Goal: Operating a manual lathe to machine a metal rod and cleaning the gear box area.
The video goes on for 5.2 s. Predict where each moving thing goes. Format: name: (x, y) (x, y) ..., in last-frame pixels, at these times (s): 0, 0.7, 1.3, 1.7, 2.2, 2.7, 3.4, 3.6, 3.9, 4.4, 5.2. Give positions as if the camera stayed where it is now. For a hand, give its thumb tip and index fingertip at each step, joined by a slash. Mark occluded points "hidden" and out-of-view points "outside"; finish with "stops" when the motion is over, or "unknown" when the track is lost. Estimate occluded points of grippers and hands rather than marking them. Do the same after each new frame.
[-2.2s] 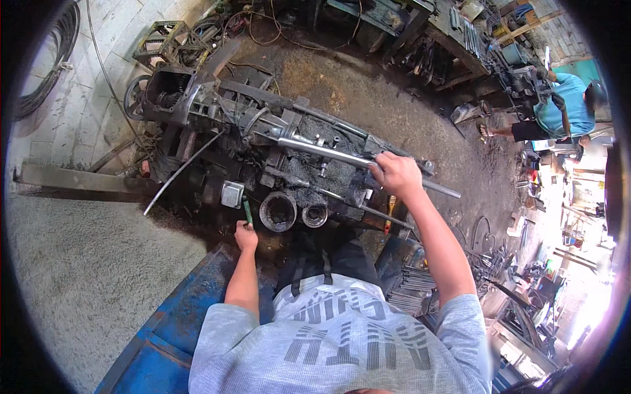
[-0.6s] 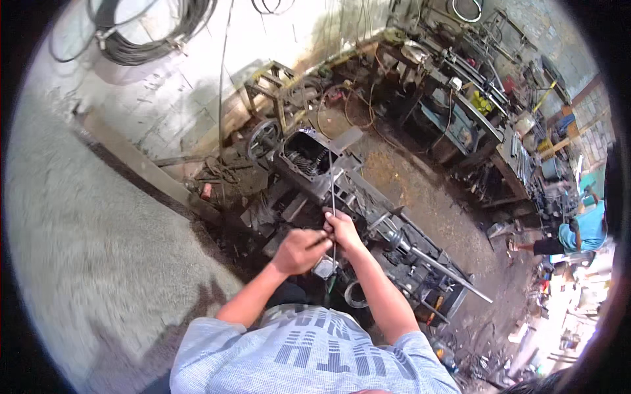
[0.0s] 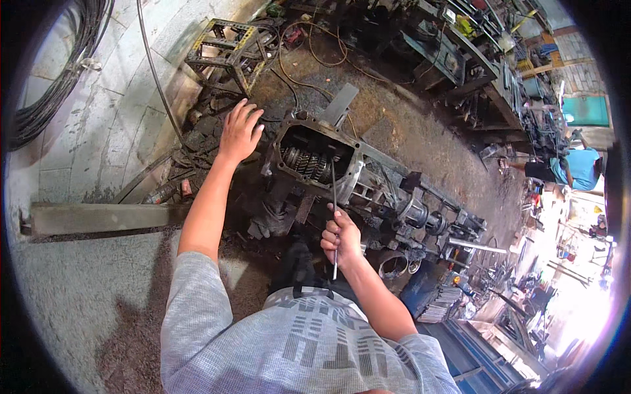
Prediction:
thin metal rod: (335, 215) (374, 203) (352, 194) (357, 195) (362, 191) (368, 188) (365, 183) (361, 198) (354, 204) (350, 209) (356, 199)
left hand: (259, 125)/(258, 111) (263, 134)/(261, 120) (262, 135)/(261, 123) (260, 143)/(258, 131) (260, 142)/(258, 131) (258, 143)/(257, 133) (257, 141)/(257, 126) (258, 133)/(260, 116) (259, 130)/(261, 107) stops
right hand: (337, 212)/(330, 206) (390, 214)/(388, 210) (368, 197)/(370, 199) (367, 199)/(369, 201) (377, 191)/(378, 193) (389, 191)/(388, 189) (390, 183)/(389, 186) (384, 197)/(385, 200) (372, 195)/(374, 197) (361, 194)/(364, 198) (371, 192)/(370, 195)

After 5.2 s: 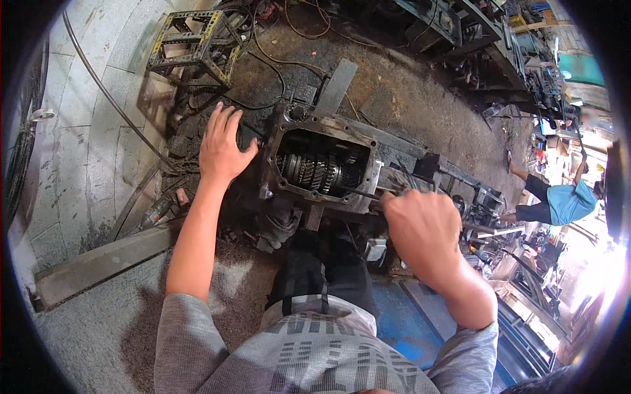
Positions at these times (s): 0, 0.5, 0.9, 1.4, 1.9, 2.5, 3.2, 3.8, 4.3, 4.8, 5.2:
thin metal rod: (373, 197) (367, 207) (372, 209) (377, 211) (376, 209) (424, 249) (434, 271) (443, 294) (416, 285) (410, 287) (410, 287)
green-handled lever: hidden hidden hidden hidden hidden hidden (392, 267) (392, 267) (382, 260) (375, 254) (377, 254)
round metal handwheel: (234, 145) (237, 142) (234, 146) (235, 147) (234, 153) (233, 155) (226, 157) stops
left hand: (250, 139)/(239, 112) (250, 136)/(242, 112) (250, 141)/(239, 117) (250, 143)/(240, 119) (249, 148)/(241, 127) (245, 151)/(238, 134) (301, 257)/(300, 246) (356, 257)/(359, 251) (363, 263)/(359, 256) (366, 254)/(349, 246) (370, 246)/(367, 246)
right hand: (401, 213)/(401, 216) (393, 226)/(392, 221) (398, 222)/(398, 220) (400, 222)/(400, 223) (399, 217)/(401, 220) (432, 272)/(432, 262) (424, 279)/(425, 265) (421, 251)/(420, 258) (399, 255)/(392, 237) (497, 233)/(501, 228) (491, 227)/(499, 215)

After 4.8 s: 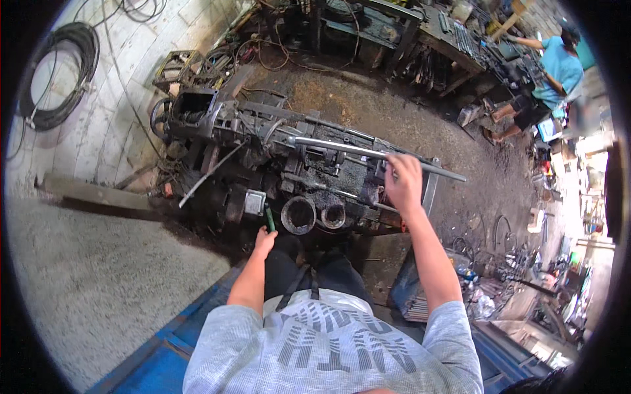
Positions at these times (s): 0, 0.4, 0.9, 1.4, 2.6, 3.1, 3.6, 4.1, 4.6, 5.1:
left hand: (278, 232)/(265, 225) (281, 223)/(282, 226) (272, 223)/(274, 228) (269, 215)/(256, 213) (283, 226)/(264, 219) stops
right hand: (388, 169)/(387, 159) (392, 174)/(393, 152) (389, 165)/(380, 151) (382, 160)/(378, 154) (387, 158)/(382, 153) (389, 159)/(379, 149) (390, 162)/(381, 152) (391, 162)/(383, 153) stops

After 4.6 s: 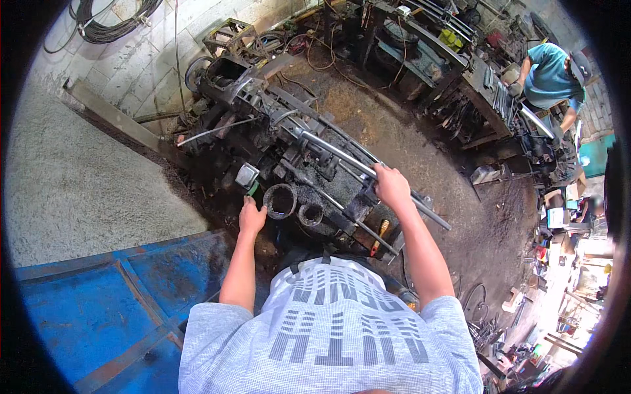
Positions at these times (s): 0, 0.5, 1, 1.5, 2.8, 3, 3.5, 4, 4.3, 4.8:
long thick steel bar: (377, 175) (379, 176) (379, 177) (380, 177) (384, 180) stops
right hand: (381, 180)/(375, 170) (382, 182)/(378, 172) (382, 183)/(378, 172) (384, 184)/(380, 174) (387, 186)/(384, 178) (388, 186)/(385, 177) (389, 188)/(384, 176) (389, 189)/(385, 179) stops

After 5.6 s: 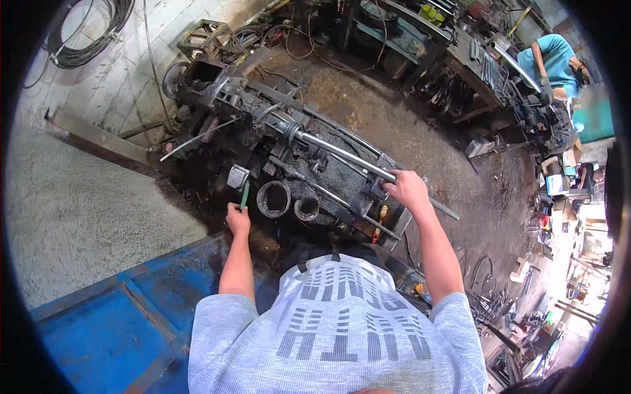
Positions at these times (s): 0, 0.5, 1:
long thick steel bar: (380, 172) (393, 188) (379, 184)
green-handled lever: (245, 195) (244, 201) (271, 185)
left hand: (245, 206)/(239, 209) (246, 213)/(242, 213) (361, 178)/(361, 151)
right hand: (385, 187)/(389, 178) (403, 202)/(405, 192) (442, 214)/(447, 214)

